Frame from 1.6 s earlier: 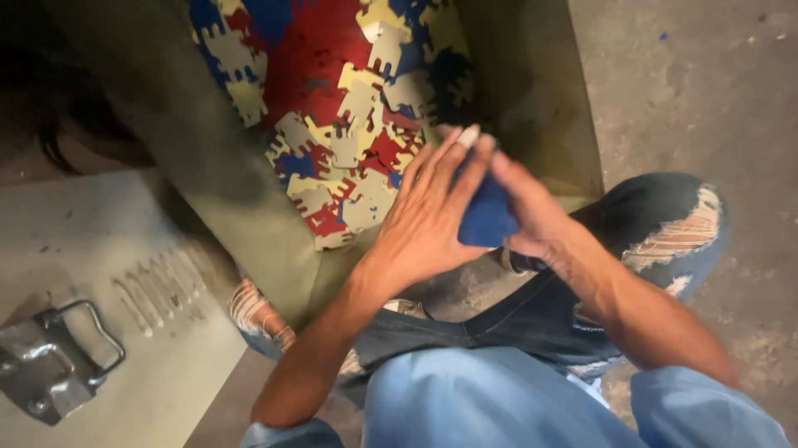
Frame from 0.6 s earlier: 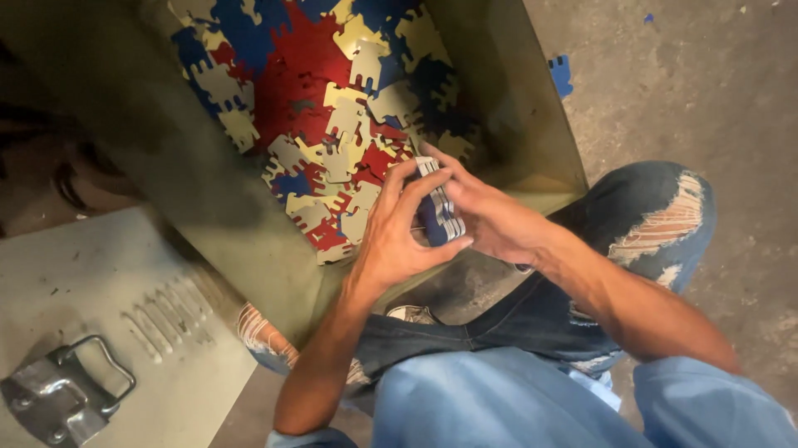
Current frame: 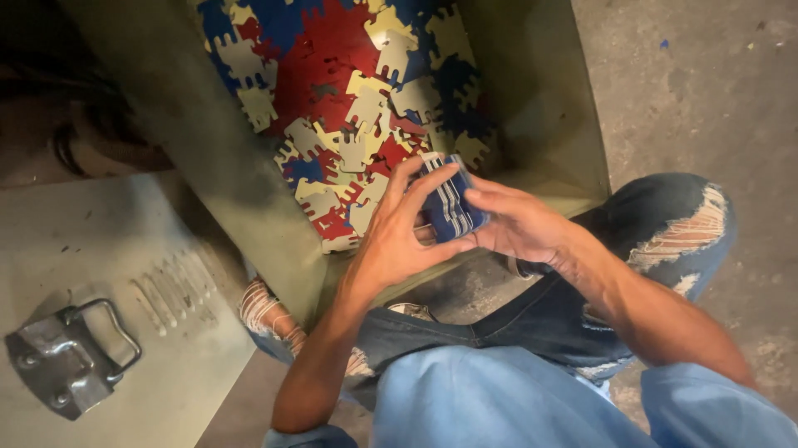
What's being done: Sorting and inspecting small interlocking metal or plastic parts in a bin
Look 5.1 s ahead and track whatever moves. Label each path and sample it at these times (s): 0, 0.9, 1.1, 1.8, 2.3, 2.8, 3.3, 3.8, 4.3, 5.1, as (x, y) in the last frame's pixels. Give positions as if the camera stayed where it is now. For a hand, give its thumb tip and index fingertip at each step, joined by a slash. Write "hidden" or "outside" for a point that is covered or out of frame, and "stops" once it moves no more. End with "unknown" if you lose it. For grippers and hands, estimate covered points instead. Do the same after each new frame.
stack of blue notched plates: (449, 199) (443, 198) (455, 183) (445, 216) (450, 202) (477, 194) (489, 186) (467, 203) (479, 243) (447, 294)
left hand: (476, 249)/(457, 163) (433, 226)/(400, 155) (357, 201)/(368, 156) (386, 170)/(430, 203) (450, 215)/(451, 164) (511, 241)/(509, 136) (506, 223)/(499, 118) (491, 241)/(492, 160) (510, 284)/(519, 201) (449, 292)/(437, 273)
right hand: (470, 196)/(435, 170) (463, 203)/(434, 175) (445, 200)/(449, 156) (477, 239)/(435, 195) (486, 166)/(438, 174) (503, 148)/(467, 168) (525, 149)/(470, 153) (464, 211)/(461, 153) (551, 259)/(516, 156) (481, 300)/(455, 232)

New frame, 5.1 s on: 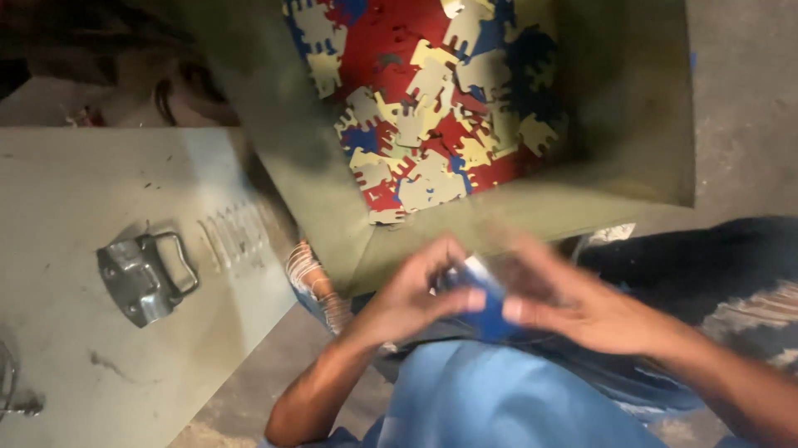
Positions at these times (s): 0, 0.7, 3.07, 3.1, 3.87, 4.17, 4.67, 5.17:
stack of blue notched plates: (481, 299) outside (695, 69) (695, 69) (695, 69) (695, 69) (695, 69) hidden
stack of red notched plates: hidden hidden (390, 55) (390, 55) (395, 58) (402, 51) (389, 85) (437, 180)
left hand: (481, 302)/(472, 279) (464, 215)/(442, 181) (399, 41)/(403, 64) (398, 42)/(402, 66) (393, 48)/(400, 56) (397, 38)/(407, 41) (391, 70)/(394, 75) (421, 202)/(421, 179)
right hand: (516, 314)/(499, 237) (745, 84)/outside (763, 301)/(767, 230) (763, 301)/(767, 230) (719, 204)/(732, 189) (711, 204)/(719, 188) (707, 189)/(718, 170) (438, 152)/(441, 95)

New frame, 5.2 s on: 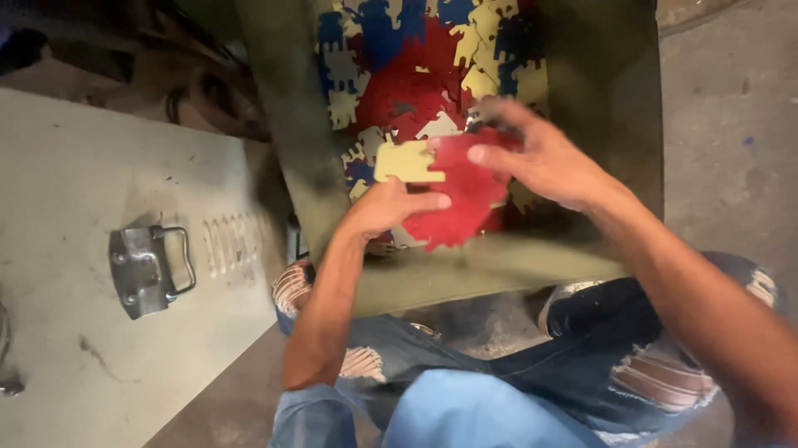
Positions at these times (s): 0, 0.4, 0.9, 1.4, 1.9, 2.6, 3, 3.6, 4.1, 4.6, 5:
stack of red notched plates: (459, 189) (429, 162) (411, 178) (448, 220) (465, 199) (469, 202) (466, 202) (457, 206) (469, 195) (459, 207) (448, 203)
pale yellow notched plate: (407, 162) (432, 98) hidden hidden hidden hidden hidden hidden hidden hidden hidden
left hand: (435, 209)/(434, 191) (386, 155)/(382, 140) (400, 171)/(369, 135) (446, 201)/(427, 138) (496, 262)/(461, 178) (470, 238)/(447, 182) (474, 230)/(457, 200) (492, 247)/(448, 182) (465, 268)/(473, 262) (494, 253)/(445, 167) (482, 240)/(435, 161)
right hand: (475, 160)/(478, 118) (462, 148)/(471, 129) (431, 164)/(434, 140) (462, 176)/(427, 207) (489, 161)/(460, 171) (486, 154)/(466, 155) (467, 155)/(448, 152) (461, 166)/(436, 180) (486, 145)/(461, 146) (466, 162)/(432, 175) (423, 198)/(440, 167)

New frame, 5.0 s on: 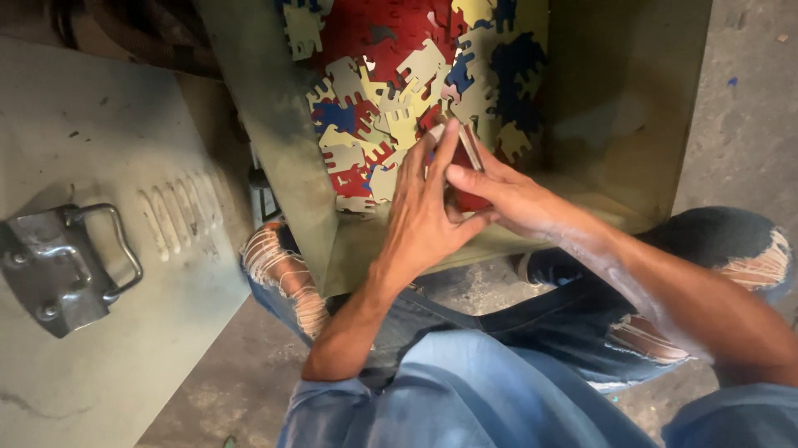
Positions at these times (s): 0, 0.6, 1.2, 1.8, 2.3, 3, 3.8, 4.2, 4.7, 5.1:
stack of red notched plates: (463, 168) (569, 190) (744, 189) (794, 191) outside (755, 47) (496, 151) (492, 152) (451, 155) (423, 166)
loose bunch of red notched plates: hidden (385, 16) (385, 16) (373, 20) (383, 18) (374, 40) (407, 159) (412, 134) (375, 162) (369, 176)
pale yellow notched plate: hidden hidden hidden hidden hidden hidden (436, 86) (420, 96) (405, 105) (393, 114)
left hand: (496, 210)/(451, 116) (420, 99)/(393, 38) outside/(393, 5) outside/(382, 2) outside (340, 53)/(335, 46) (394, 138)/(393, 121) (359, 176)/(355, 133) (331, 166)/(353, 133) (335, 179)/(352, 145)
right hand: (438, 163)/(446, 123) (584, 164)/(550, 152) (776, 160)/(739, 137) outside outside outside (470, 137)/(459, 115) (466, 129)/(460, 108) (405, 172)/(435, 86) (389, 201)/(389, 139)

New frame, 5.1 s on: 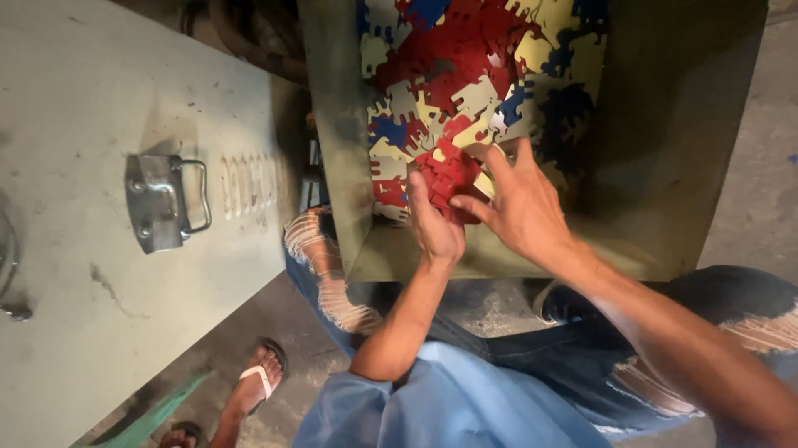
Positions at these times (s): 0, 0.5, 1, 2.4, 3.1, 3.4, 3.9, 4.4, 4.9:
stack of red notched plates: (491, 180) (492, 202) (500, 183) (512, 184) (514, 183) (533, 161) (512, 169) (506, 199) (520, 186)
loose bunch of red notched plates: (449, 178) (442, 180) (439, 163) (467, 243) (476, 255) (471, 245) (493, 235) (461, 202) (464, 188)
pale yellow notched plate: (471, 133) (460, 152) (431, 127) hidden hidden hidden hidden hidden hidden
left hand: (410, 178)/(428, 153) (406, 159)/(431, 155) (393, 150)/(409, 148) (471, 200)/(483, 194) (485, 216)/(486, 218) (464, 218)/(464, 214) (473, 207)/(482, 202) (431, 184)/(441, 168) (436, 186)/(430, 166)
right hand: (455, 205)/(467, 152) (479, 223)/(481, 191) (506, 159)/(508, 164) (512, 174)/(487, 134) (507, 169)/(496, 127) (554, 126)/(539, 108) (504, 160)/(496, 121) (482, 193)/(477, 167) (500, 167)/(511, 152)

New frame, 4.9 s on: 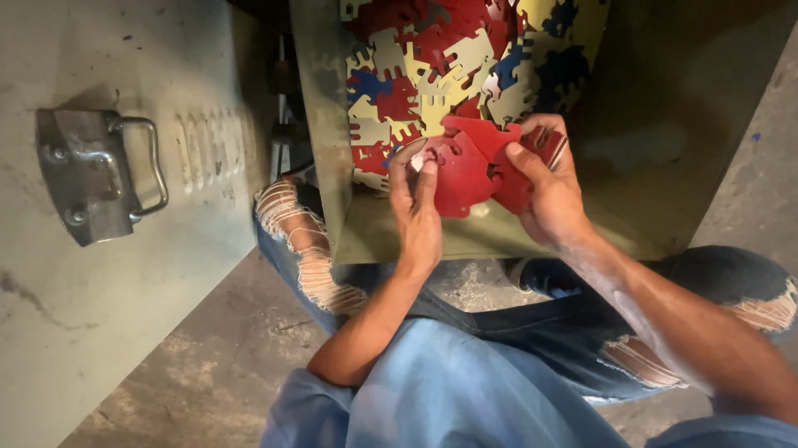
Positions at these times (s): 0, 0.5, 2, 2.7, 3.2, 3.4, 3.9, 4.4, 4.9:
stack of red notched plates: (526, 168) (508, 193) (509, 187) (501, 194) (494, 189) (486, 190) (485, 182) (481, 212) (506, 287)
left hand: (430, 163)/(424, 139) (436, 152)/(436, 128) (509, 183)/(517, 117) (525, 256)/(500, 132) (511, 249)/(488, 137) (501, 237)/(488, 145) (493, 240)/(494, 156) (502, 266)/(492, 177) (512, 333)/(534, 255)
right hand: (506, 145)/(518, 127) (485, 167)/(482, 162) (550, 138)/(493, 143) (496, 177)/(479, 138) (474, 197)/(480, 143) (452, 193)/(467, 132) (456, 224)/(486, 124) (465, 224)/(458, 154) (520, 289)/(493, 217)

